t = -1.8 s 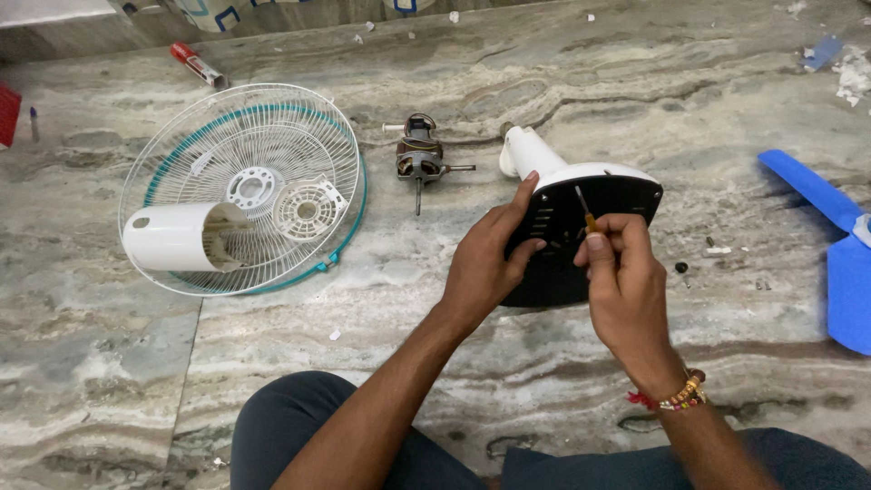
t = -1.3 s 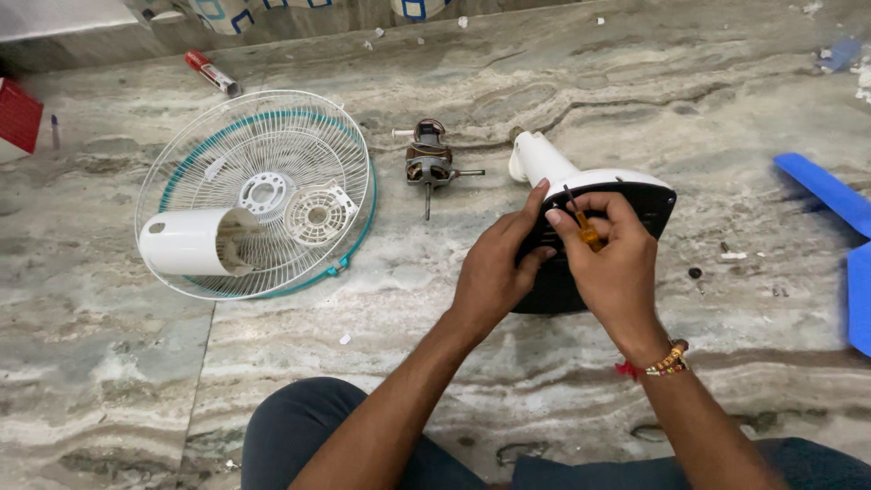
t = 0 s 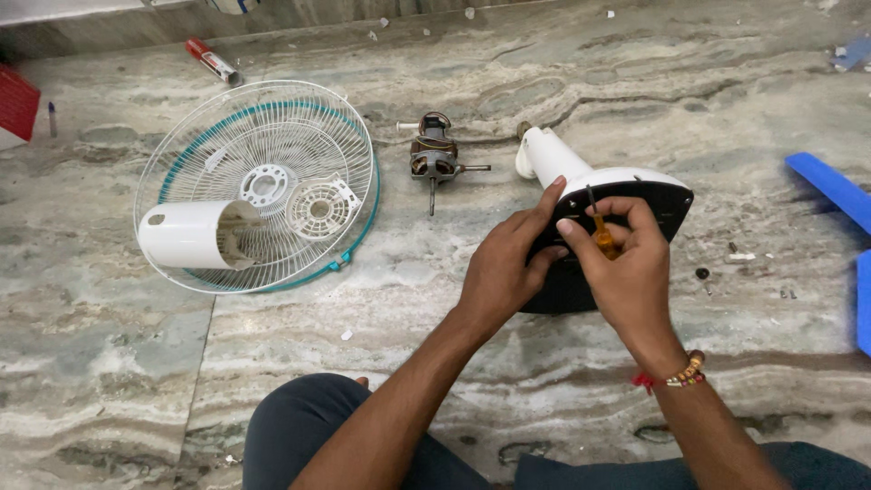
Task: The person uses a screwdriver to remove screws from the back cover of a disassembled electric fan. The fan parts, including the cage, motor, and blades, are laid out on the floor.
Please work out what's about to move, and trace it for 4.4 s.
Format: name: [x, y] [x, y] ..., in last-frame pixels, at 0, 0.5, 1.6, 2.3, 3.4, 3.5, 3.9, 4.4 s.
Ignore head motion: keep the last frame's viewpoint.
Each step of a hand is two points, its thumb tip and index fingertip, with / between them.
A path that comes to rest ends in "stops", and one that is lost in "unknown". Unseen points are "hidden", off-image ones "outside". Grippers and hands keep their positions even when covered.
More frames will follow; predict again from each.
yellow-handled screwdriver: [600, 229] [591, 249] [599, 238] [596, 238] [594, 241] stops
right hand: [567, 223]/[593, 210] [585, 263]/[589, 257] [606, 248]/[601, 235] [600, 250]/[600, 234] [596, 253]/[592, 246] [594, 256]/[587, 255] [604, 250]/[585, 259] [617, 246]/[584, 262]

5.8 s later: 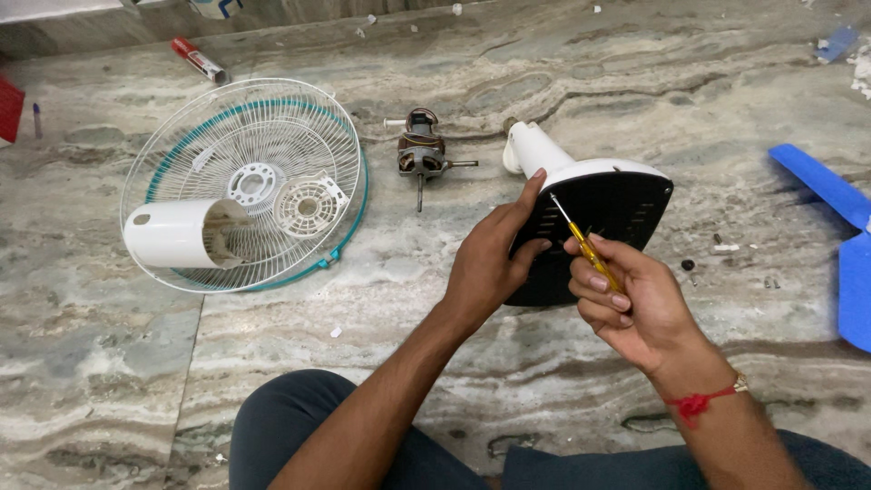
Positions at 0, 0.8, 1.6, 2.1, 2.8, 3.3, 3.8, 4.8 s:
right hand: [599, 237]/[574, 252] [579, 241]/[585, 237] [601, 234]/[582, 249] [603, 239]/[573, 253] [602, 236]/[571, 250] [599, 234]/[560, 251] [578, 244]/[587, 236] [597, 233]/[570, 254]

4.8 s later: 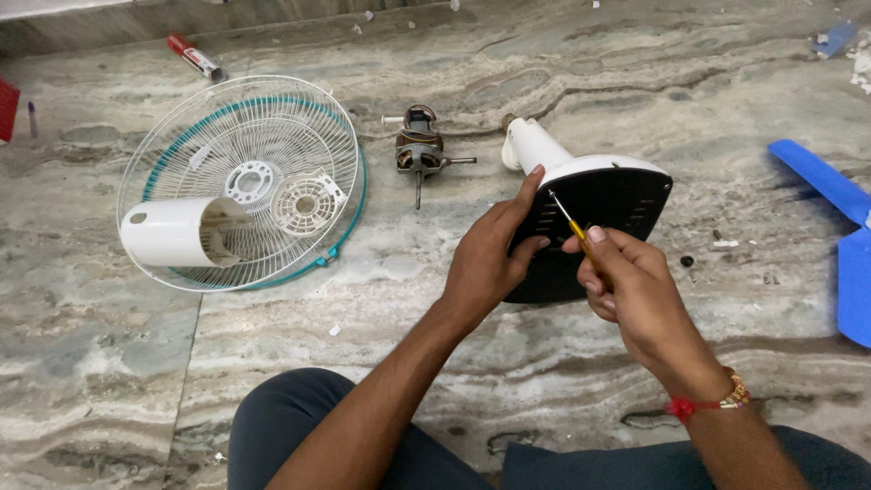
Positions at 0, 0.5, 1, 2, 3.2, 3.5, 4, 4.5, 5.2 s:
right hand: [596, 231]/[569, 252] [597, 230]/[567, 252] [599, 228]/[570, 250] [576, 245]/[588, 227] [595, 233]/[567, 252] [594, 235]/[566, 259] [589, 232]/[560, 253] [580, 242]/[584, 240] [570, 245]/[584, 237]

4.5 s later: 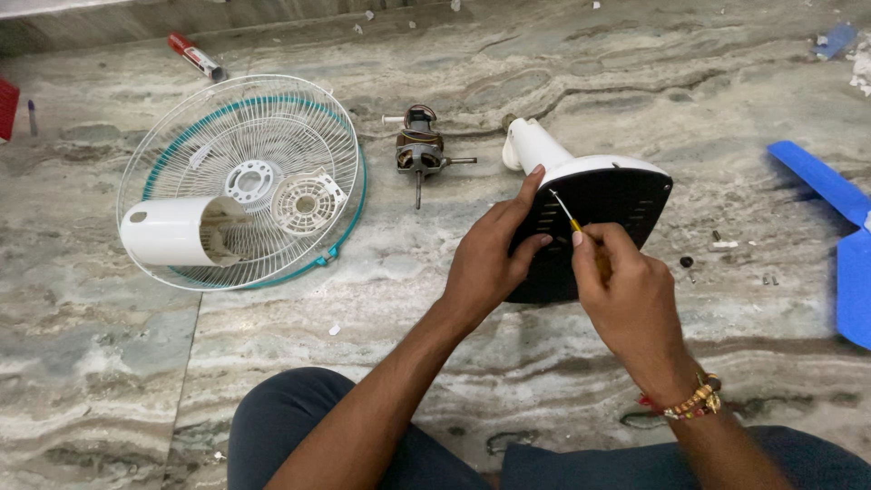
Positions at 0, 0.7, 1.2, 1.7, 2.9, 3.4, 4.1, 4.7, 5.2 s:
yellow-handled screwdriver: [578, 231] [578, 233] [567, 234] [595, 224] [572, 221] [615, 223] [817, 210] [735, 272] [724, 275]
small silver screw: [553, 192] [554, 192] [542, 196] [536, 200] [550, 199] [592, 208] [783, 202] hidden hidden
left hand: [548, 243]/[538, 167] [550, 238]/[539, 166] [542, 211]/[533, 173] [536, 209]/[526, 178] [543, 230]/[546, 176] [535, 220]/[526, 168] [527, 224]/[520, 169] stops
right hand: [580, 242]/[583, 241] [570, 245]/[584, 238] [561, 246]/[573, 236] [587, 232]/[593, 227] [557, 212]/[572, 198] [594, 216]/[604, 208] [778, 204]/[789, 208] [717, 277]/[721, 276] [703, 281]/[713, 279]

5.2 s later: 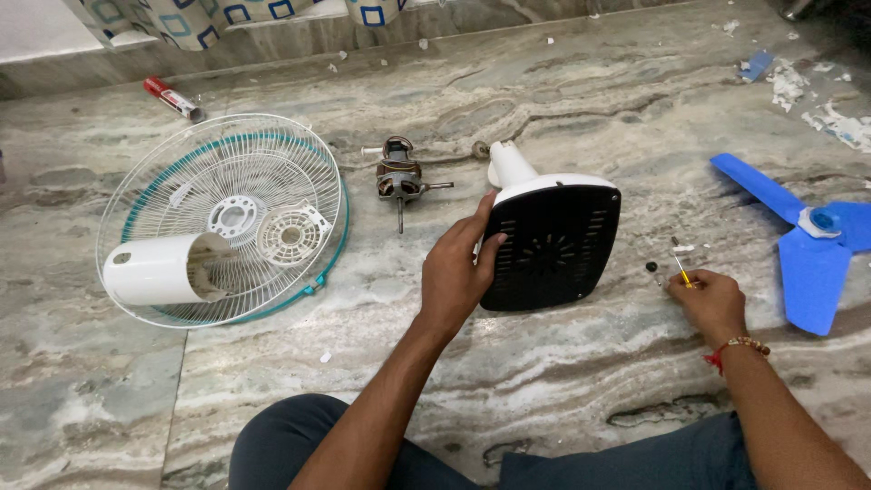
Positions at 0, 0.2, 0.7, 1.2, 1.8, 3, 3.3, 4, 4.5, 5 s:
white fan base with black bottom cover: [547, 231] [547, 231] [548, 229] [548, 230] [548, 230] [553, 229] [554, 226] [552, 216] stops
yellow-handled screwdriver: [686, 279] [685, 279] [686, 278] [687, 279] [683, 271] [700, 269] [689, 266] [619, 302] [618, 315] [607, 334]
right hand: [668, 286]/[677, 283] [667, 286]/[677, 284] [665, 286]/[676, 286] [669, 289]/[674, 286] [665, 278]/[673, 287] [685, 276]/[689, 278] [669, 270]/[670, 285] [607, 309]/[623, 322] [614, 329]/[623, 325] [602, 348]/[612, 350]

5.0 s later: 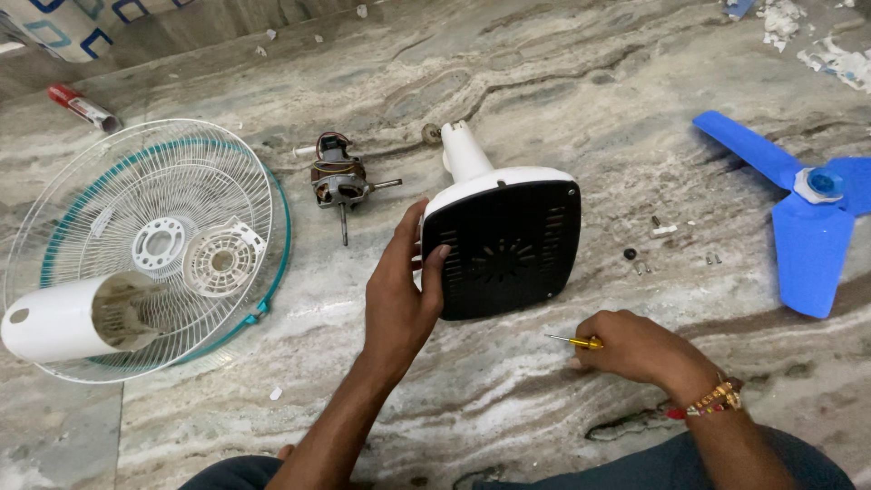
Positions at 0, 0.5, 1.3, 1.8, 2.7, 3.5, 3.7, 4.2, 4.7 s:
white fan base with black bottom cover: [499, 230] [497, 231] [486, 236] [481, 248] [476, 273] [474, 280] stops
yellow-handled screwdriver: [580, 343] [543, 313] [557, 253] [571, 260] [557, 273] [525, 262] stops
left hand: [446, 250]/[423, 198] [441, 249]/[417, 202] [452, 246]/[411, 208] [436, 239]/[403, 228] [449, 253]/[442, 213] [472, 264]/[466, 209] [472, 265]/[469, 210] stops
right hand: [575, 361]/[587, 359] [529, 330]/[539, 329] [553, 261]/[563, 248] [560, 263]/[566, 248] [548, 275]/[549, 257] [534, 272]/[536, 258] [530, 268]/[533, 256] [526, 269]/[530, 255] [521, 262]/[524, 254]

